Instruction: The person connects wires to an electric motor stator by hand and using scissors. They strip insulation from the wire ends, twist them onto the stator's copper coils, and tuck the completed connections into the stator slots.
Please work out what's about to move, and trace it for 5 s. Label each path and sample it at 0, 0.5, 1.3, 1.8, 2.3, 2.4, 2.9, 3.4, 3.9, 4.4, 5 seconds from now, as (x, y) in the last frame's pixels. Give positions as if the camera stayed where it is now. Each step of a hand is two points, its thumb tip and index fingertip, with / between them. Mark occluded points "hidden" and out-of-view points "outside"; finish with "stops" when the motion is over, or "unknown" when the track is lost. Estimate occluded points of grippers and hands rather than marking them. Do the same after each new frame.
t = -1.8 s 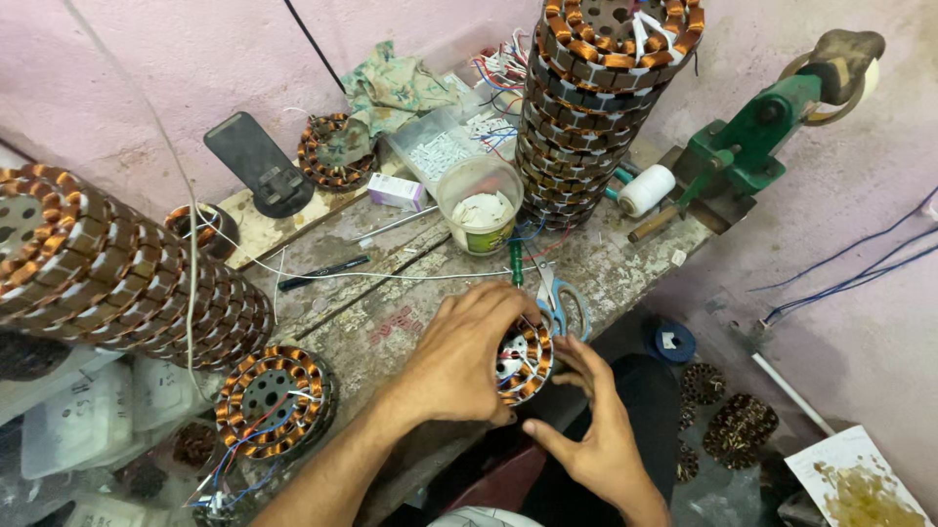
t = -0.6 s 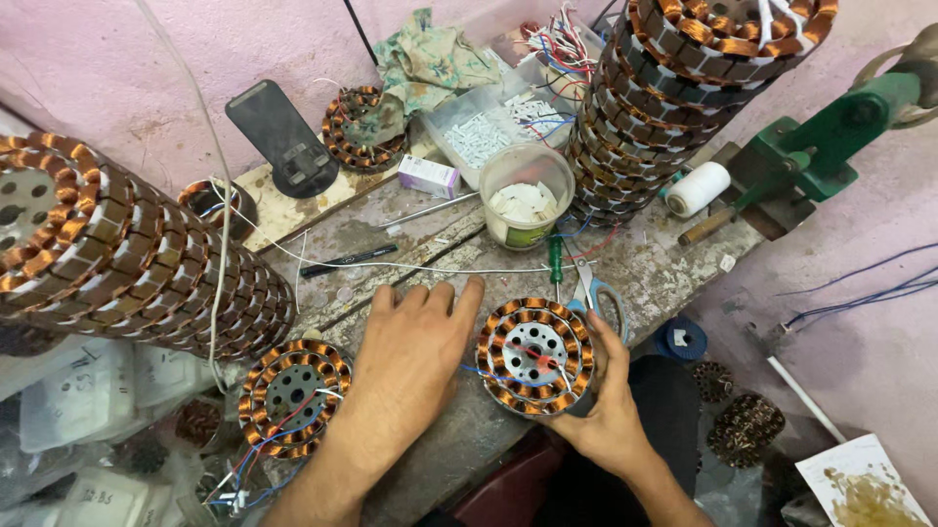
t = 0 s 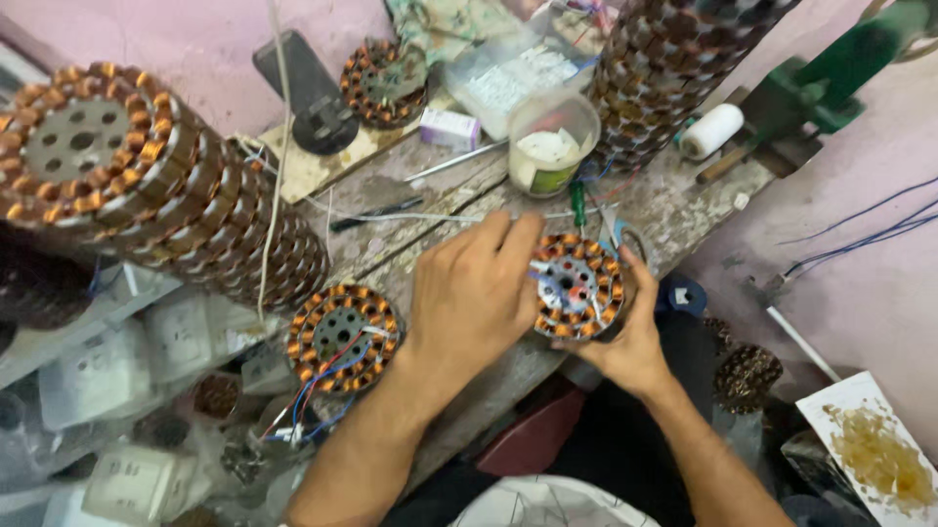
copper-wound stator with red and blue lead wires: (572, 285) (562, 297) (568, 309) hidden hidden hidden (574, 284) (571, 289) (572, 294) (574, 291) (570, 286)
left hand: (520, 274)/(531, 227) (536, 300)/(538, 218) (545, 293)/(553, 233) unknown
right hand: (551, 351)/(622, 252) (550, 353)/(621, 251) (570, 362)/(645, 273) (661, 280)/(713, 192) (645, 256)/(698, 196) (603, 286)/(650, 234) (567, 288)/(571, 269) (556, 316)/(564, 296) (575, 333)/(579, 288) (590, 319)/(592, 303) (586, 315)/(591, 299)

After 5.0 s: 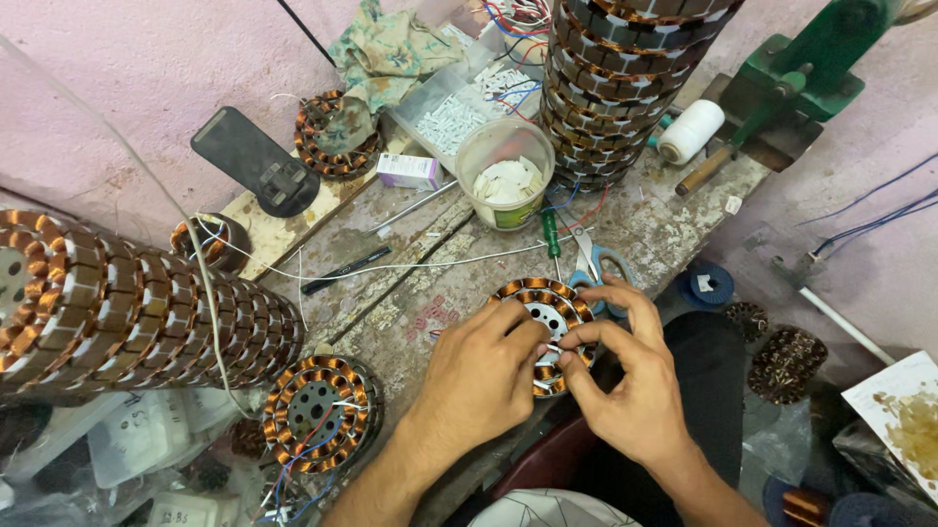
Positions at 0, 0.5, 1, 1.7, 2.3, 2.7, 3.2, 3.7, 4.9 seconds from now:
left hand: (532, 356)/(539, 342) (544, 362)/(543, 351) (545, 357)/(550, 345) (537, 357)/(551, 343) (528, 375)/(531, 357) (536, 367)/(540, 353) (544, 384)/(550, 363) (527, 388)/(538, 372) (540, 339)/(496, 333)
right hand: (568, 357)/(570, 342) (569, 356)/(574, 344) (571, 359)/(571, 347) (586, 352)/(587, 322) (566, 372)/(565, 356) (567, 368)/(569, 355) (567, 404)/(568, 376) (561, 390)/(566, 378) (528, 398)/(602, 283)

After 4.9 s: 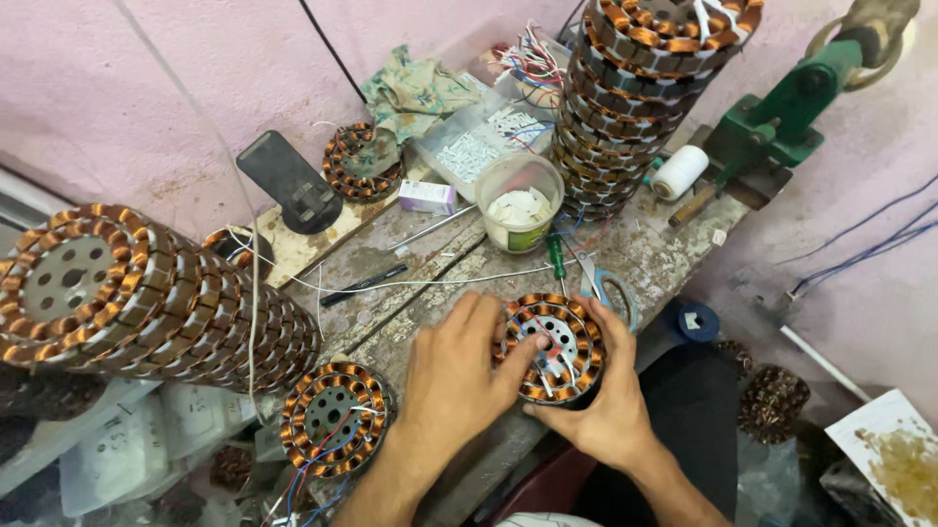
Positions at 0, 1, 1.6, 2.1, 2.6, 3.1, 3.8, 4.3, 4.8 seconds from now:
copper-wound stator with red and blue lead wires: (548, 348) (530, 357) (529, 355) (538, 354) (520, 354) (513, 359) (519, 353) stops
left hand: (541, 347)/(500, 342) (545, 378)/(528, 356) (542, 376)/(538, 352) (537, 395)/(541, 367) (559, 385)/(552, 372) (554, 403)/(539, 383) (558, 388)/(557, 375) (557, 388)/(555, 380) (565, 393)/(561, 382)
right hand: (525, 408)/(595, 301) (580, 332)/(575, 310) (604, 346)/(601, 323) (618, 344)/(611, 324) (582, 386)/(578, 371) (580, 386)/(579, 373) (595, 380)/(593, 367) (593, 375)/(592, 358) (610, 388)/(610, 368)

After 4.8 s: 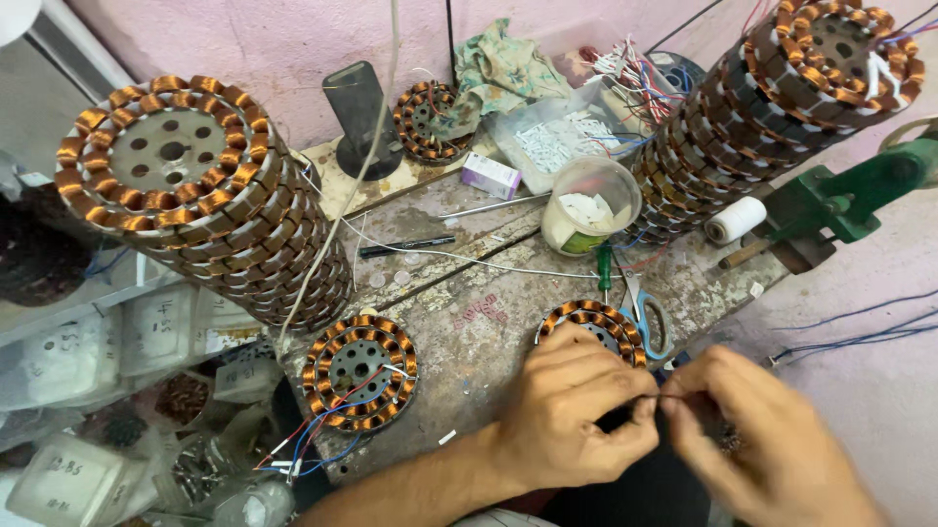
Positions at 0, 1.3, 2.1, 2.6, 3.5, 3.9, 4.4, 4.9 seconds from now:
copper-wound stator with red and blue lead wires: (589, 351) (614, 355) (630, 358) (623, 354) stops
left hand: (646, 404)/(651, 392) (641, 361)/(641, 339) (648, 386)/(660, 372) (643, 382)/(658, 364) (643, 382)/(663, 357) (644, 387)/(668, 370) (646, 408)/(672, 381) (642, 385)/(664, 354)
right hand: (672, 409)/(679, 390) (692, 360)/(683, 338) (677, 413)/(687, 373) (666, 402)/(678, 389) (662, 406)/(662, 383) (658, 411)/(661, 387) (657, 414)/(666, 400) (652, 408)/(662, 392)

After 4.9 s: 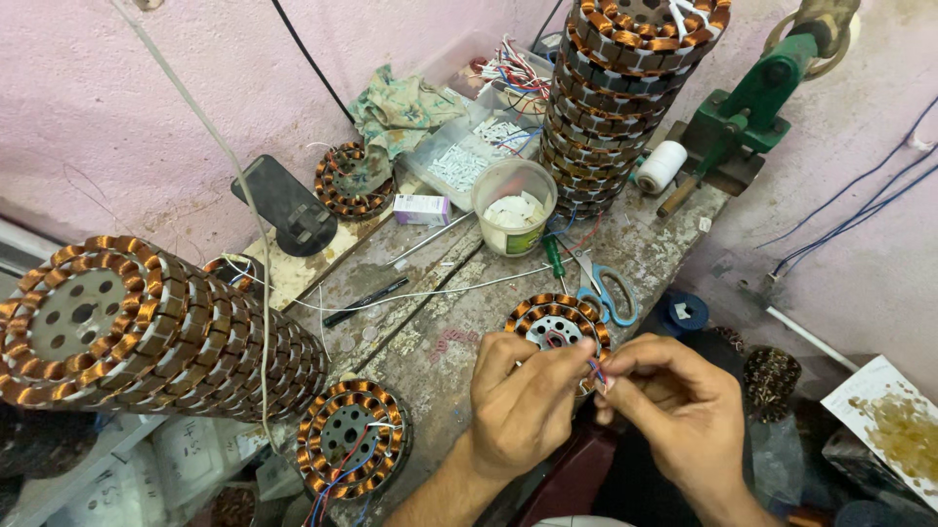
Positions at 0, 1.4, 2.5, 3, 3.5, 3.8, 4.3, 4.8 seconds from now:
copper-wound stator with red and blue lead wires: (557, 344) (581, 349) (559, 342) (565, 339) stops
left hand: (582, 368)/(580, 336) (589, 384)/(574, 356) stops
right hand: (612, 383)/(614, 365) (614, 332)/(584, 306) (657, 396)/(644, 349) (619, 360)/(612, 347) (605, 358)/(608, 347) (606, 361)/(612, 352) (605, 367)/(601, 353) (594, 357)/(603, 348)

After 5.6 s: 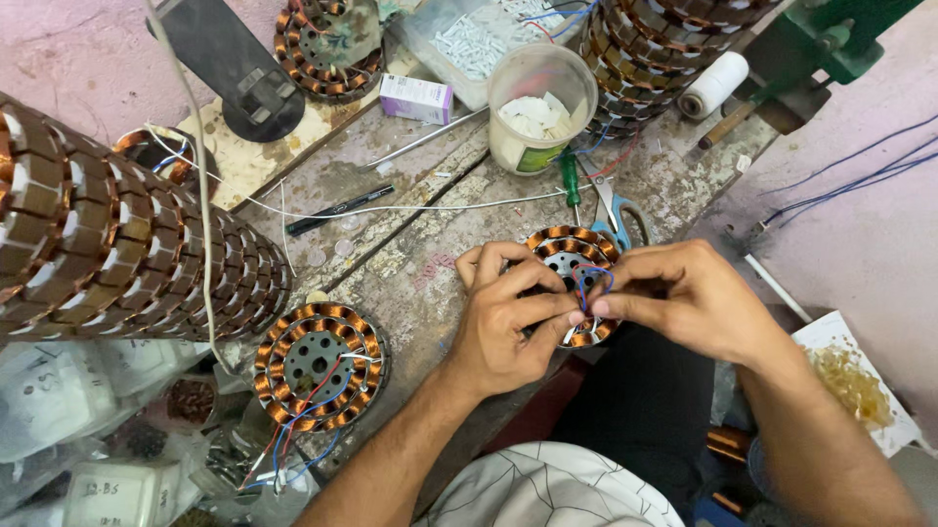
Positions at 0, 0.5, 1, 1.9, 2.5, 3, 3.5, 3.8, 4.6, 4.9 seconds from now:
right hand: (603, 306)/(601, 294) (580, 344)/(584, 303) (608, 385)/(623, 368) (602, 360)/(603, 339) (617, 405)/(633, 386) (607, 380)/(607, 367) (614, 419)/(624, 404) (586, 390)/(602, 371) (603, 386)/(616, 366) (595, 386)/(608, 380)

